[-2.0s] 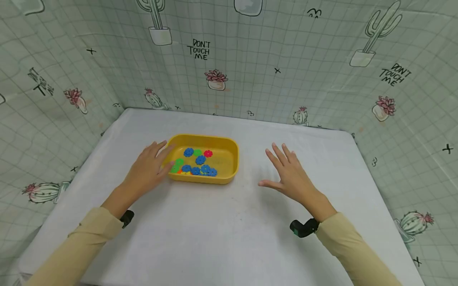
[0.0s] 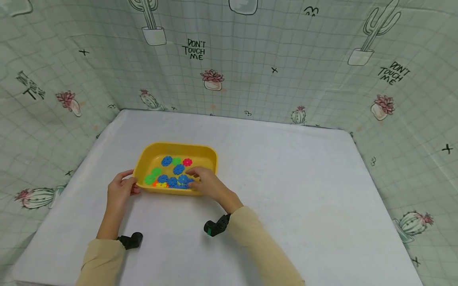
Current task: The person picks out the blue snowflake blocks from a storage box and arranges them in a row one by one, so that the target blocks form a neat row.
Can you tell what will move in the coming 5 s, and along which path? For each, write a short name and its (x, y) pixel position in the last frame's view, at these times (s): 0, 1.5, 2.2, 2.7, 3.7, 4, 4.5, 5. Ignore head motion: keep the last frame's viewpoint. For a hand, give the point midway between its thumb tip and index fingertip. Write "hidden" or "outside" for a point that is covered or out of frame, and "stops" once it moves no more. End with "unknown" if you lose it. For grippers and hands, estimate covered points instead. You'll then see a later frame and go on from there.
blue snowflake block: (190, 182) hidden hidden (188, 174) (227, 169) (229, 171) stops
right hand: (190, 177) (193, 181) (194, 181) (193, 173) (232, 168) (234, 171) stops

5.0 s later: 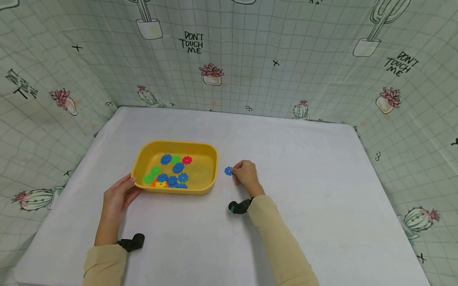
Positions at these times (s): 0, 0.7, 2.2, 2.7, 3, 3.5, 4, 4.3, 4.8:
right hand: (234, 170) (228, 162) (186, 173) (184, 176) (184, 176) (185, 177) (186, 177) stops

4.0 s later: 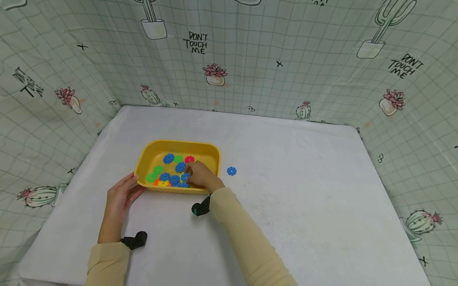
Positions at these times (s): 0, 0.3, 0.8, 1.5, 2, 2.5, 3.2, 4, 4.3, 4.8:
blue snowflake block: (185, 177) (186, 177) (188, 177) (199, 175) (222, 172) (240, 171) stops
right hand: (188, 177) (190, 177) (192, 176) (205, 173) (227, 170) (245, 171) stops

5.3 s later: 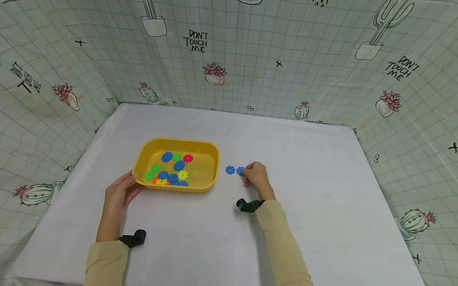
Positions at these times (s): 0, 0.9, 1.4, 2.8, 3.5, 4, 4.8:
right hand: (245, 171) (246, 168) (236, 163) (180, 171) (174, 175) (173, 179) (176, 180)

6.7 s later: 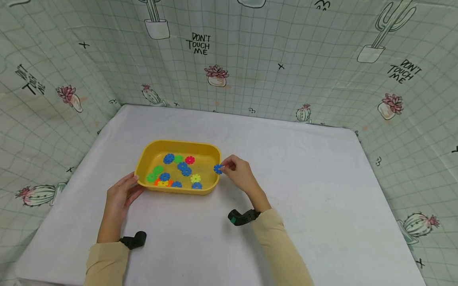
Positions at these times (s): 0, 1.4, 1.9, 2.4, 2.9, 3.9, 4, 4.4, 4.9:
blue snowflake block: (218, 169) (253, 175) stops
right hand: (223, 167) (259, 173) (260, 173) (259, 174) (259, 173) (259, 173) (259, 172) (257, 169) (238, 170)

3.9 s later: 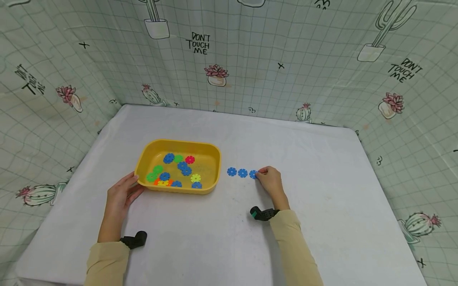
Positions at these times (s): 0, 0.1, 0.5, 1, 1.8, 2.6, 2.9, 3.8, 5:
blue snowflake block: (197, 185) (197, 185) (197, 185) (197, 185) (197, 185) (197, 185) (196, 185) (194, 184) (188, 171)
right hand: (259, 173) (259, 172) (257, 169) (238, 169) (202, 172) (193, 181) (197, 184) (197, 185) (192, 171)

